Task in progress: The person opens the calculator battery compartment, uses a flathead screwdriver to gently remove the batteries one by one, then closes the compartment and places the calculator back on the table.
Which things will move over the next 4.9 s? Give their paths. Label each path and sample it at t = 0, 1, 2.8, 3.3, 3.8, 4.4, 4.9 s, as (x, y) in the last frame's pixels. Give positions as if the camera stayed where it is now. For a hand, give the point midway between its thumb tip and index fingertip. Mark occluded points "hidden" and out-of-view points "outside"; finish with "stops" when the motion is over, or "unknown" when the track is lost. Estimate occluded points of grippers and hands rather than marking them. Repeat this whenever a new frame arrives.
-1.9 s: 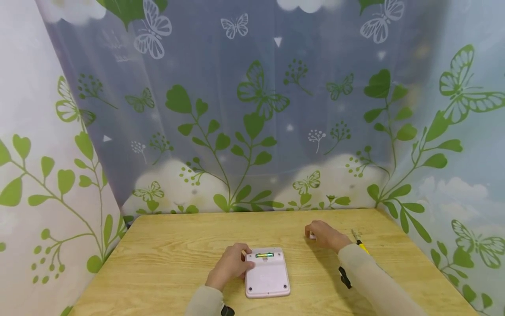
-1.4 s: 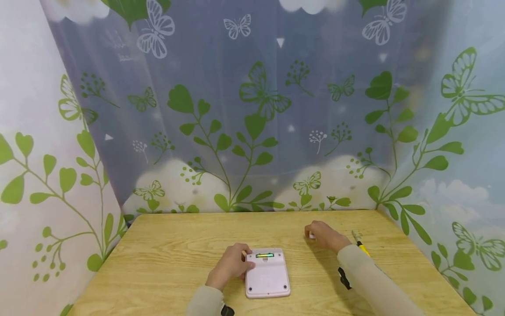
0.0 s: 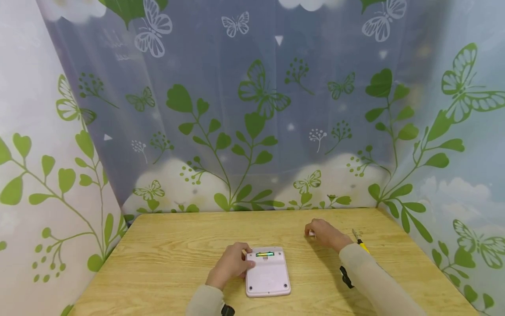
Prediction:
yellow and black screwdriver: (361, 243) hidden (363, 246) (356, 239) (351, 245) (344, 251) (339, 252)
right hand: (305, 232) (316, 231) (360, 242) (354, 236) unknown

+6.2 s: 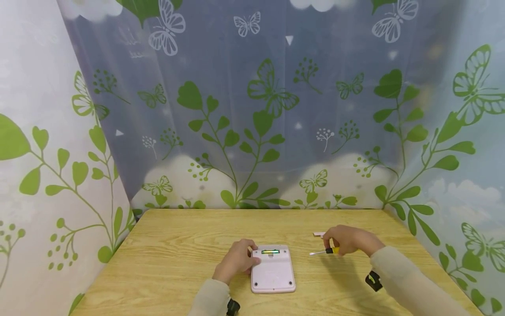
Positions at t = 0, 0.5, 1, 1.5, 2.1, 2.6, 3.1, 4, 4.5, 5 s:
yellow and black screwdriver: (333, 250) (321, 246) (307, 240) (299, 237) (292, 238) (290, 239) (287, 240) (283, 244) (290, 238) (296, 239)
right hand: (330, 248) (319, 243) (307, 236) (299, 233) (295, 234) (293, 233) (289, 232) (284, 232) (290, 230) (296, 235)

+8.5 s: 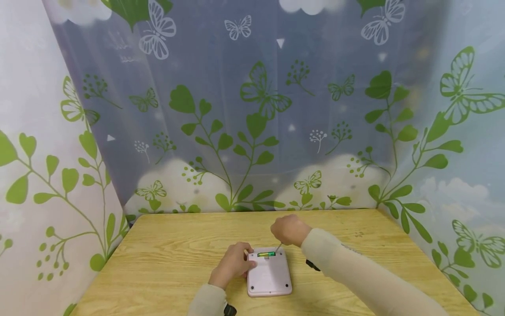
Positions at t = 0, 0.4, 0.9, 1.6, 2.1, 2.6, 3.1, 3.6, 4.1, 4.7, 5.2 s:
yellow and black screwdriver: (280, 245) (280, 245) (287, 241) (293, 243) stops
right hand: (283, 233) (283, 233) (288, 234) (293, 239) stops

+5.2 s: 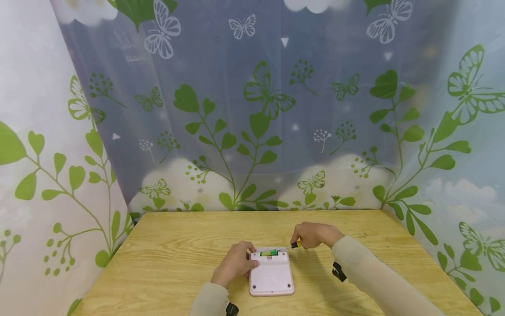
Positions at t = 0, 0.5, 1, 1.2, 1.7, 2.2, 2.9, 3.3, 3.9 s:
yellow and black screwdriver: (297, 245) (297, 245) (300, 243) (300, 243) (299, 241) (304, 241) (313, 241) (320, 242) (323, 242)
right hand: (296, 241) (296, 241) (298, 240) (297, 239) (298, 238) (301, 240) (309, 239) (316, 240) (319, 240)

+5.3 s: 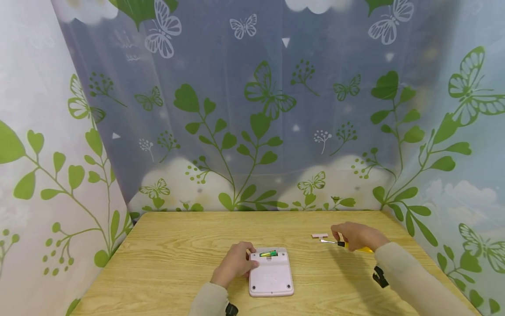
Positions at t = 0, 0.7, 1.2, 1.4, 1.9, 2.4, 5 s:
yellow and black screwdriver: (345, 244) (359, 247) (364, 246) (369, 246) (372, 247) (373, 247) hidden
right hand: (341, 240) (355, 241) (360, 240) (364, 240) (368, 240) (368, 241) unknown

